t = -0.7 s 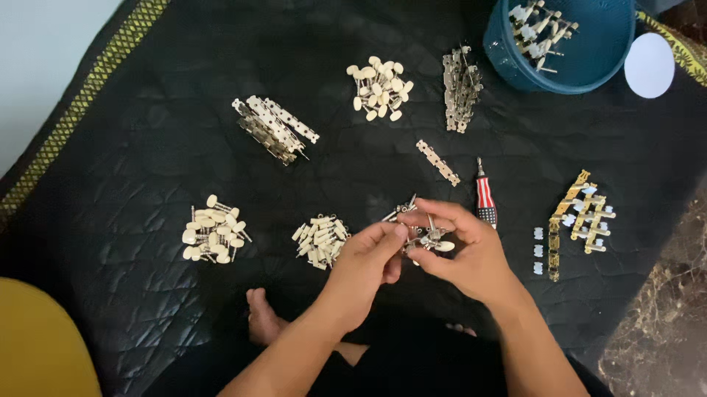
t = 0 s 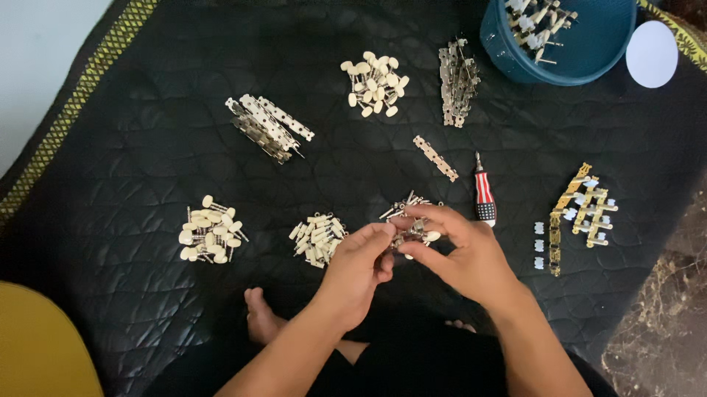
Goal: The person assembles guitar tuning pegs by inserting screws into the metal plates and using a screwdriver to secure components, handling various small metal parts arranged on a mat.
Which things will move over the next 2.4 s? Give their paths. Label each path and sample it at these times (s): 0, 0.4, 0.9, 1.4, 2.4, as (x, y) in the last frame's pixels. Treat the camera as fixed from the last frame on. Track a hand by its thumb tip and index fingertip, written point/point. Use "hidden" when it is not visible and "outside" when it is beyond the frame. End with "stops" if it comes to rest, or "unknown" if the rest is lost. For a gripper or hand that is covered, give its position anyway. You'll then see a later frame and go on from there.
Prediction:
right hand: (404, 250)/(406, 212) (407, 248)/(404, 214) (404, 247)/(398, 221) (397, 251)/(402, 217) (403, 243)/(416, 188)

